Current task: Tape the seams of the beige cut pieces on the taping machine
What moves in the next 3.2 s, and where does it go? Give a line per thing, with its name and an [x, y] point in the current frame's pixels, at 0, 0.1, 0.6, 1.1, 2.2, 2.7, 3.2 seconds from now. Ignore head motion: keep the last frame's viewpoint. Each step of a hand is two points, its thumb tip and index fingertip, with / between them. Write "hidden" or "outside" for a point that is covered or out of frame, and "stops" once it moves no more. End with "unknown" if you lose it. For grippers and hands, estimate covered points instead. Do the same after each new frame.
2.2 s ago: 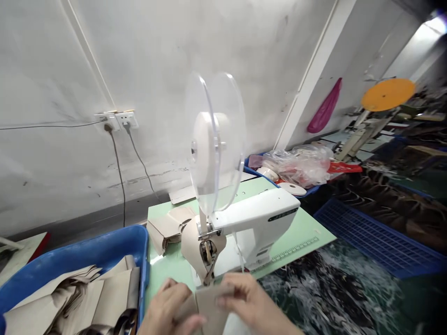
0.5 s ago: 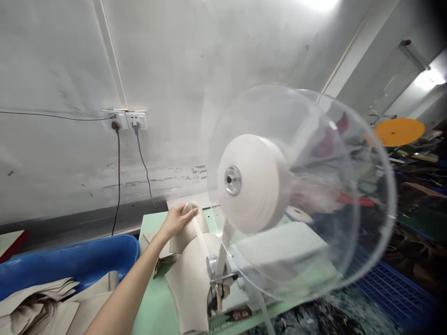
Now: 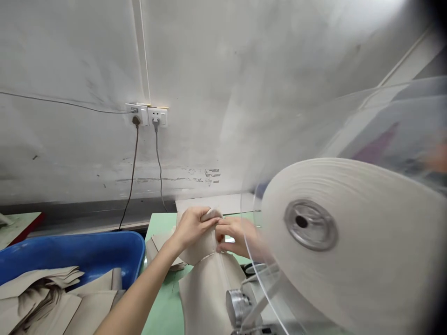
beige cut piece: [201, 238] [201, 239] [194, 242] [184, 211] [175, 245] stops
beige cut piece: hidden hidden hidden hidden [94, 315] outside outside
left hand: [218, 218]/[202, 224] [217, 220]/[203, 225] [208, 221]/[198, 226] [163, 221]/[164, 224] [114, 295]/[119, 288] outside unknown
right hand: [218, 241]/[219, 243] [216, 244]/[218, 247] [216, 223]/[209, 221] [218, 197]/[208, 199] [217, 216]/[212, 206] unknown

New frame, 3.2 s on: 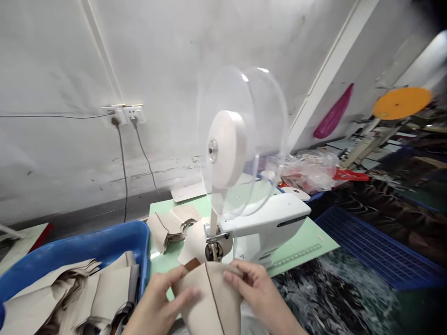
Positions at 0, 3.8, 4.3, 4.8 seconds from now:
beige cut piece: [210, 298] [204, 245] stops
beige cut piece: hidden [114, 290] [74, 315] [198, 313]
right hand: [220, 275]/[231, 292] [215, 181]/[212, 175] unknown

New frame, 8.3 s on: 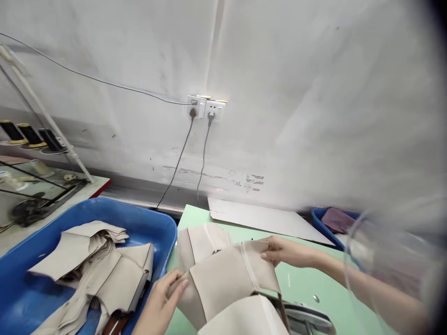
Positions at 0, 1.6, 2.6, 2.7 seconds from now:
beige cut piece: [230, 274] outside stops
beige cut piece: [246, 319] [246, 319] [228, 258] [226, 257]
left hand: [188, 280]/[187, 292] outside [246, 287]/[239, 279] [248, 285]/[241, 278]
right hand: [259, 256]/[256, 262] outside unknown

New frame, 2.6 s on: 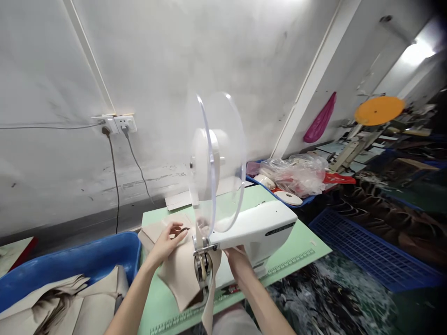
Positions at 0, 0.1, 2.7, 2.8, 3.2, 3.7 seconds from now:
beige cut piece: [177, 224] [179, 226] [167, 232] stops
beige cut piece: [185, 270] [190, 274] [193, 257] stops
beige cut piece: hidden hidden [99, 305] [97, 304] [91, 318] [195, 329]
left hand: [186, 229]/[186, 230] [190, 229]/[190, 230] [111, 281]/[111, 278] [116, 299]/[116, 293] [94, 328]/[103, 332] [192, 320]/[184, 327]

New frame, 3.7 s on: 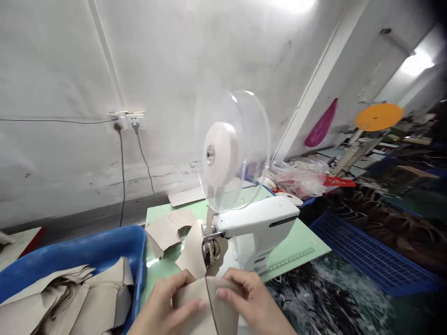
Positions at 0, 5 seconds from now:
beige cut piece: [197, 251] [145, 193]
beige cut piece: [207, 305] [193, 249]
left hand: [205, 296]/[197, 305] [94, 215]/[103, 208]
right hand: [211, 291]/[217, 302] [166, 164]/[164, 164]

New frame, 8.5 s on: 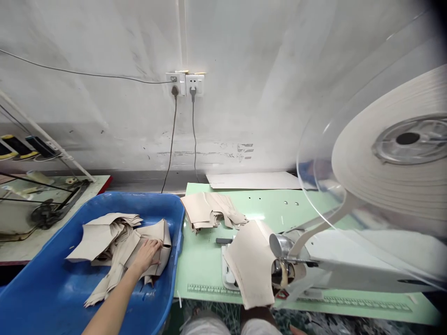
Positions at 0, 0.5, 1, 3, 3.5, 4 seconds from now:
beige cut piece: [252, 262] [252, 262] [252, 262] [250, 200] [231, 196] [231, 205]
beige cut piece: [152, 247] [146, 258] outside [258, 237] stops
left hand: [156, 262]/[162, 247] [154, 268]/[160, 267] [244, 303]/[237, 302] [270, 182]/[268, 171] [259, 174]/[258, 170] [219, 217]/[217, 221]

